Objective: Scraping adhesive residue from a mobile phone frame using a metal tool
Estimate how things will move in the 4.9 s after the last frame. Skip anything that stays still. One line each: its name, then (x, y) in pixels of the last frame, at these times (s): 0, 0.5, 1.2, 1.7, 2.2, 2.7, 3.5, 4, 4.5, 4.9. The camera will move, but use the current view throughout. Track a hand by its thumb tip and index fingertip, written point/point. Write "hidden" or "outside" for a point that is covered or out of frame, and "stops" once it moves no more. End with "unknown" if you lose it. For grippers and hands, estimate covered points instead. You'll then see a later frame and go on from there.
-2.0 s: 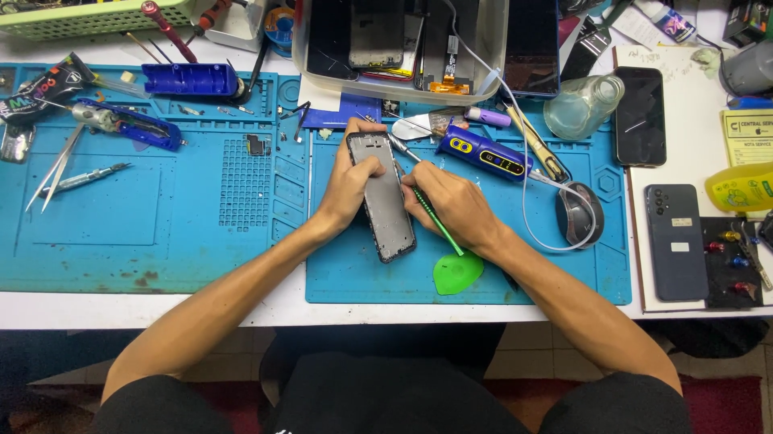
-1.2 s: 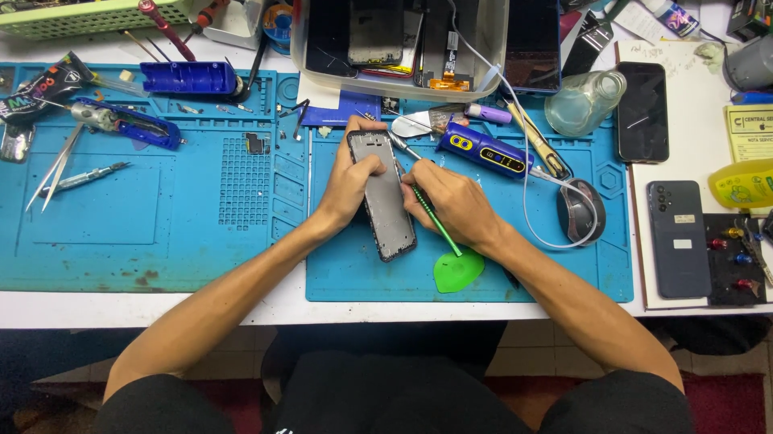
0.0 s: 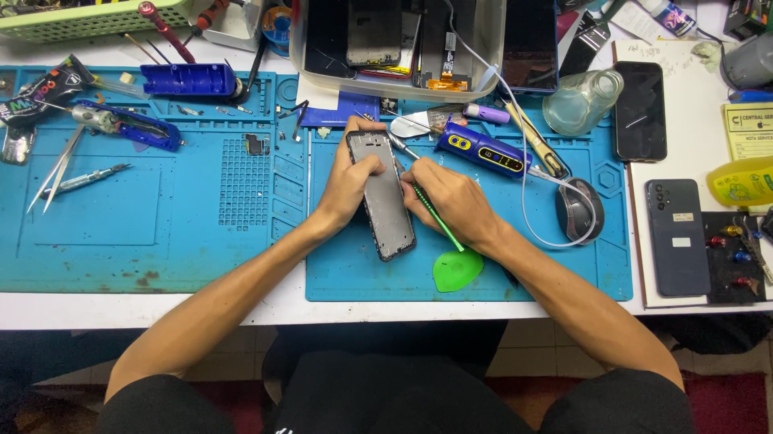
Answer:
left hand: (373, 165)/(381, 132) (373, 167)/(381, 133) (378, 172)/(390, 136) (382, 172)/(394, 137) (373, 162)/(376, 127) (367, 154)/(365, 116) (377, 169)/(384, 135) stops

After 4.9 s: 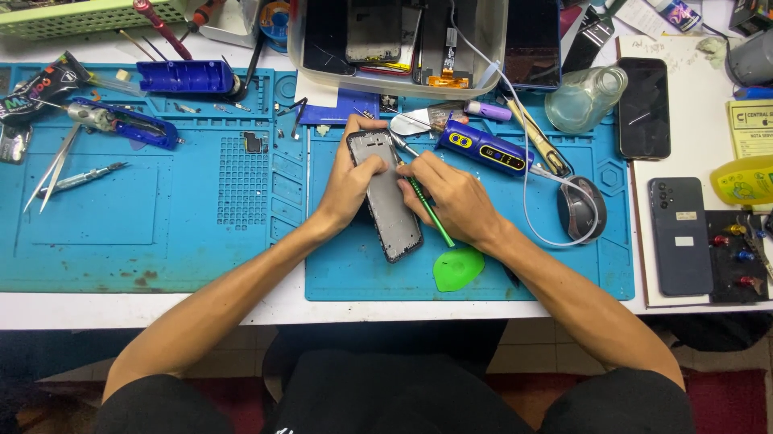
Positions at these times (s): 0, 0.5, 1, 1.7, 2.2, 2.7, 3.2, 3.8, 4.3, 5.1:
gray phone frame: (385, 195) (385, 196) (385, 195) (385, 196) (383, 195) (382, 192) (371, 179) (377, 185) (380, 193) (378, 192)
left hand: (375, 164)/(383, 130) (374, 163)/(383, 128) (374, 163)/(383, 128) (374, 162)/(383, 129) (374, 162)/(382, 128) (372, 157)/(377, 125) (364, 146)/(362, 111) (371, 151)/(373, 116) (371, 152)/(379, 125) (370, 153)/(378, 122)

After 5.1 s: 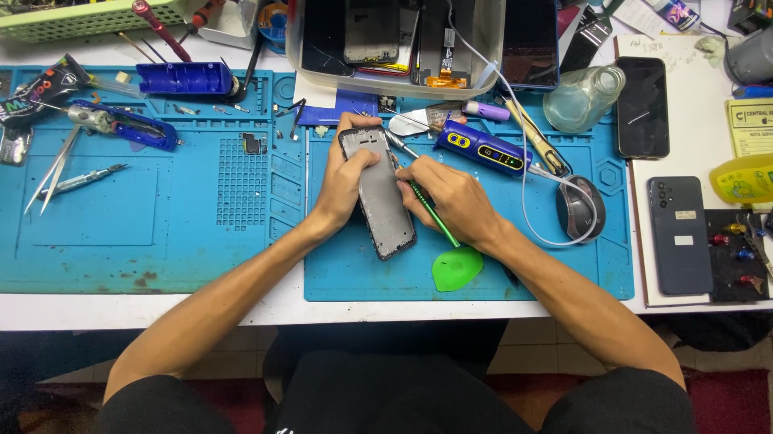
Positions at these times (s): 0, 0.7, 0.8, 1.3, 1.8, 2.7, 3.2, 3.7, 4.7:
left hand: (368, 154)/(376, 123) (363, 144)/(365, 112) (363, 144)/(365, 111) (364, 144)/(364, 112) (364, 144)/(365, 112) (367, 147)/(370, 115) (366, 146)/(370, 118) (378, 156)/(389, 128) (376, 153)/(389, 128)

